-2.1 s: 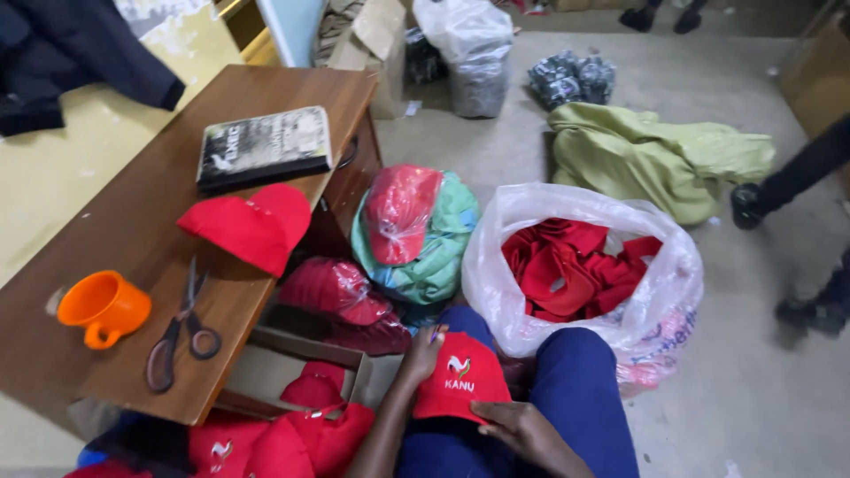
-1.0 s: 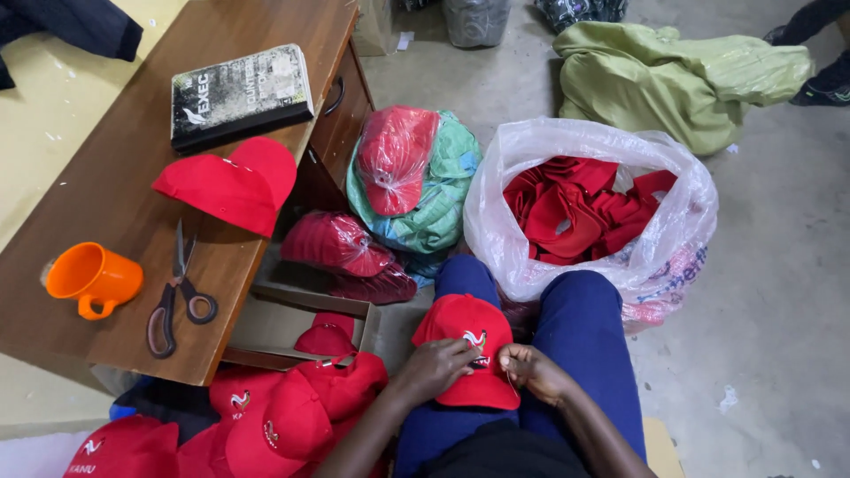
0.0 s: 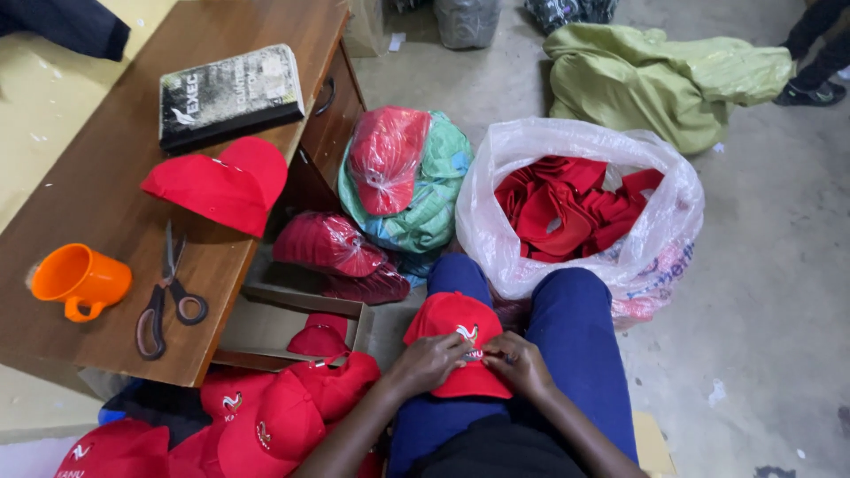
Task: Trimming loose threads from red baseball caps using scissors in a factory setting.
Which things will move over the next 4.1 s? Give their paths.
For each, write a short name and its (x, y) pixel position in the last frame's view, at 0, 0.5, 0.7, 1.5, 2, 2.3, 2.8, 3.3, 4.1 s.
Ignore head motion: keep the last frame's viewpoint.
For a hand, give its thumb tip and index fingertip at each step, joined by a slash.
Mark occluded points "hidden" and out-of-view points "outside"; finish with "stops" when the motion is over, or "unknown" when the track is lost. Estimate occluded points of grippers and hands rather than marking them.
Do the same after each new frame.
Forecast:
red KANU baseball cap: (458, 343) (459, 345) (459, 347) (463, 341) (441, 298) (487, 319) (488, 320) (498, 321) (499, 316)
small purple thread snips: (470, 355) (472, 354) (474, 357) (460, 379) (440, 344) (433, 345) (421, 347) (439, 354) (469, 353)
left hand: (464, 364)/(471, 347) (468, 366)/(469, 355) (470, 365)/(471, 356) (467, 397)/(478, 362) (457, 335)/(449, 327) (487, 366)/(483, 343) (451, 354)/(439, 327) (466, 357)/(456, 334) (484, 360)/(487, 334)
right hand: (483, 361)/(483, 348) (488, 353)/(488, 357) (489, 354)/(490, 359) (513, 334)/(515, 343) (519, 329)/(500, 328) (497, 330)/(479, 318) (526, 313)/(548, 290) (478, 354)/(480, 327) (515, 342)/(498, 316)

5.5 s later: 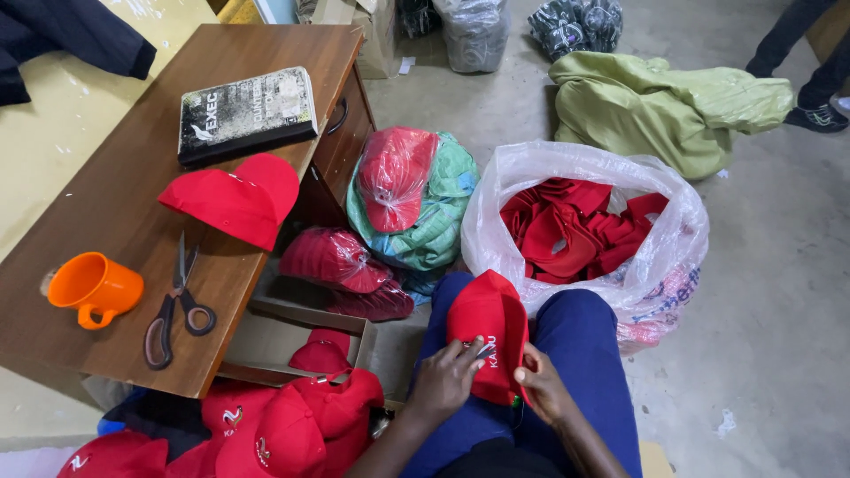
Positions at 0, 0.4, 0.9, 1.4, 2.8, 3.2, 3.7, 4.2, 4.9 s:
right hand: (515, 371)/(496, 338) (518, 372)/(497, 335) (520, 374)/(496, 336) (527, 348)/(502, 331) (529, 350)/(504, 336) (525, 350)/(501, 333) (528, 349)/(503, 334) (527, 350)/(501, 336) (530, 339)/(500, 334)

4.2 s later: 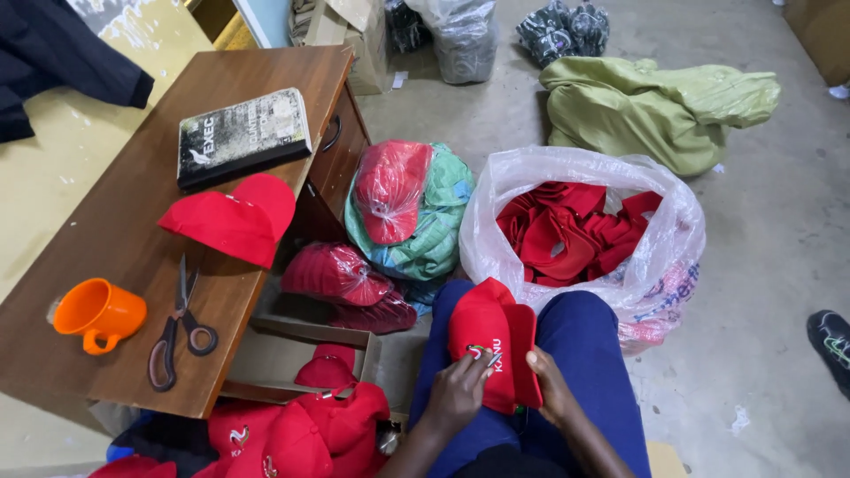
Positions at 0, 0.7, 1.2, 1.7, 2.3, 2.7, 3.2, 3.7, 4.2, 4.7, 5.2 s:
small purple thread snips: (487, 362) (492, 369) (493, 369) (495, 368) (477, 360) (465, 349) stops
left hand: (485, 371)/(492, 350) (492, 380)/(493, 357) (493, 380)/(497, 359) (496, 379)/(500, 357) (477, 373)/(479, 348) (461, 361)/(465, 338) (460, 363)/(465, 341) (460, 363)/(468, 343) (459, 365)/(468, 346) (462, 361)/(469, 347) (463, 358)/(473, 345)
right hand: (526, 354)/(501, 341) (529, 343)/(500, 339) (529, 343)/(501, 342) (537, 342)/(508, 336) (538, 361)/(503, 343) (540, 368)/(513, 347) (541, 364)/(511, 345) (541, 362)/(509, 345) (543, 359)/(509, 343) stops

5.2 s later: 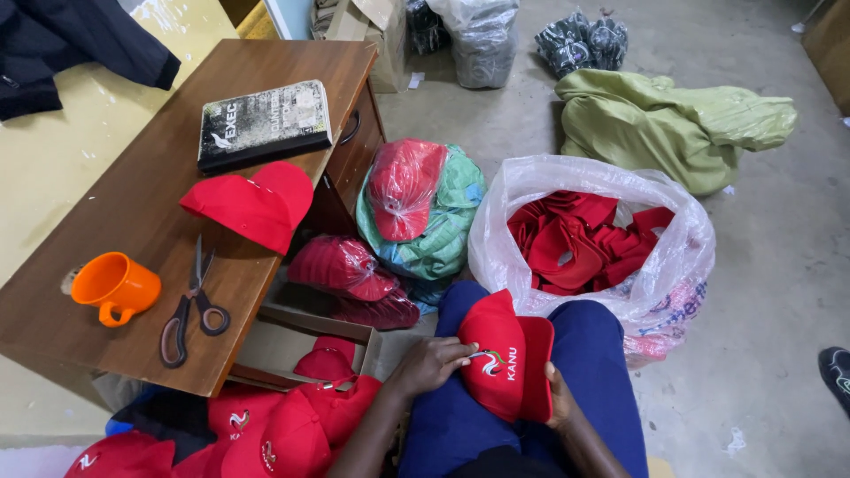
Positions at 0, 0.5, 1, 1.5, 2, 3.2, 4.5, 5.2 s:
small purple thread snips: (474, 355) (477, 354) (479, 353) (484, 367) (485, 372) (488, 374) (496, 367) (500, 368)
left hand: (468, 360)/(479, 347) (472, 361)/(478, 344) (472, 361)/(479, 345) (481, 378)/(488, 355) (482, 382)/(486, 361) (484, 384)/(493, 367) (491, 377)/(499, 358) (494, 374)/(503, 359)
right hand: (549, 364)/(512, 346) (550, 367)/(515, 352) (554, 364)/(520, 348) (531, 359)/(507, 335) (531, 360)/(507, 340) (534, 358)/(507, 346) (547, 358)/(515, 336) (547, 357)/(515, 341)

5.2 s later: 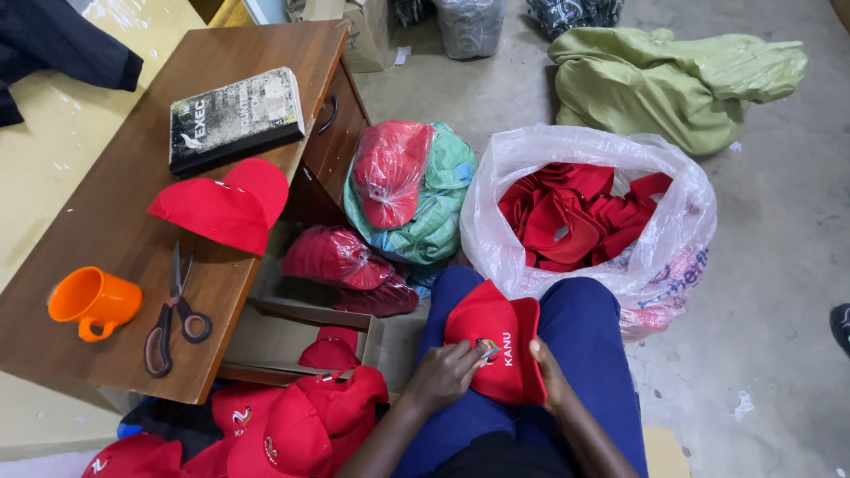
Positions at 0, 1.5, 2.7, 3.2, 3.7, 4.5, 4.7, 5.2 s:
red KANU baseball cap: (494, 343) (498, 340) (492, 340) (373, 346) hidden hidden hidden hidden
small purple thread snips: (485, 355) (490, 354) (442, 338) (350, 305) (393, 333) (440, 364) (445, 363) (380, 334)
red KANU baseball cap: hidden hidden hidden hidden hidden (503, 288) (501, 287) (461, 297)
left hand: (479, 362)/(487, 346) (489, 367)/(489, 345) (441, 345)/(450, 324) (350, 320)/(355, 304) (321, 389)/(329, 383) (454, 368)/(457, 369) (457, 372)/(460, 372) (388, 328)/(396, 334)
right hand: (531, 342)/(500, 326) (536, 358)/(514, 325) (545, 374)/(522, 339) (486, 373)/(479, 362) (465, 377)/(463, 379) (513, 290)/(528, 274) (511, 284)/(520, 278) (490, 347)/(475, 326)

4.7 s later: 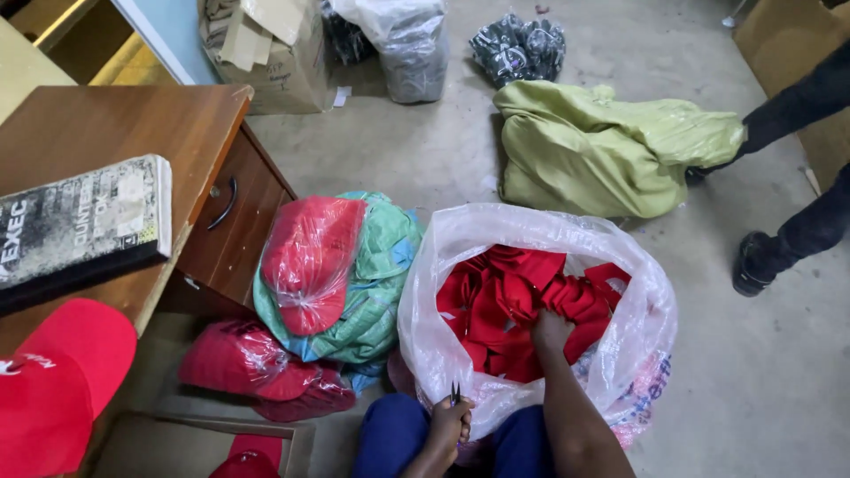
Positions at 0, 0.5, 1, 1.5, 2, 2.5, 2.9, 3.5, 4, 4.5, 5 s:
small purple thread snips: (456, 396) (396, 359) (454, 368) (451, 366) (458, 369) (428, 353) (440, 358) (458, 395) (471, 396) (469, 398) (478, 400)
red KANU baseball cap: (515, 325) (481, 330) (491, 418) (499, 427) (495, 419) (512, 375) (515, 381) (506, 385) (500, 387) stops
red baseball cap: hidden hidden (437, 451) (439, 455) (416, 471) outside stops
left hand: (467, 407)/(470, 407) (405, 354)/(412, 361) (461, 370)/(451, 376) (462, 370)/(452, 379) (481, 379)/(468, 369) (445, 351)/(437, 352) (462, 355)/(453, 358) (470, 398)/(464, 360) (474, 413)/(478, 391) (478, 410)/(486, 399) (479, 405)/(485, 400)
right hand: (526, 323)/(535, 319) (506, 384)/(493, 361) outside (535, 421)/(561, 427) (526, 447)/(529, 420) (574, 393)/(556, 368) (579, 416)/(545, 389) (537, 419)/(517, 375) (535, 414)/(513, 374) (529, 423)/(510, 375) (529, 424)/(505, 379)

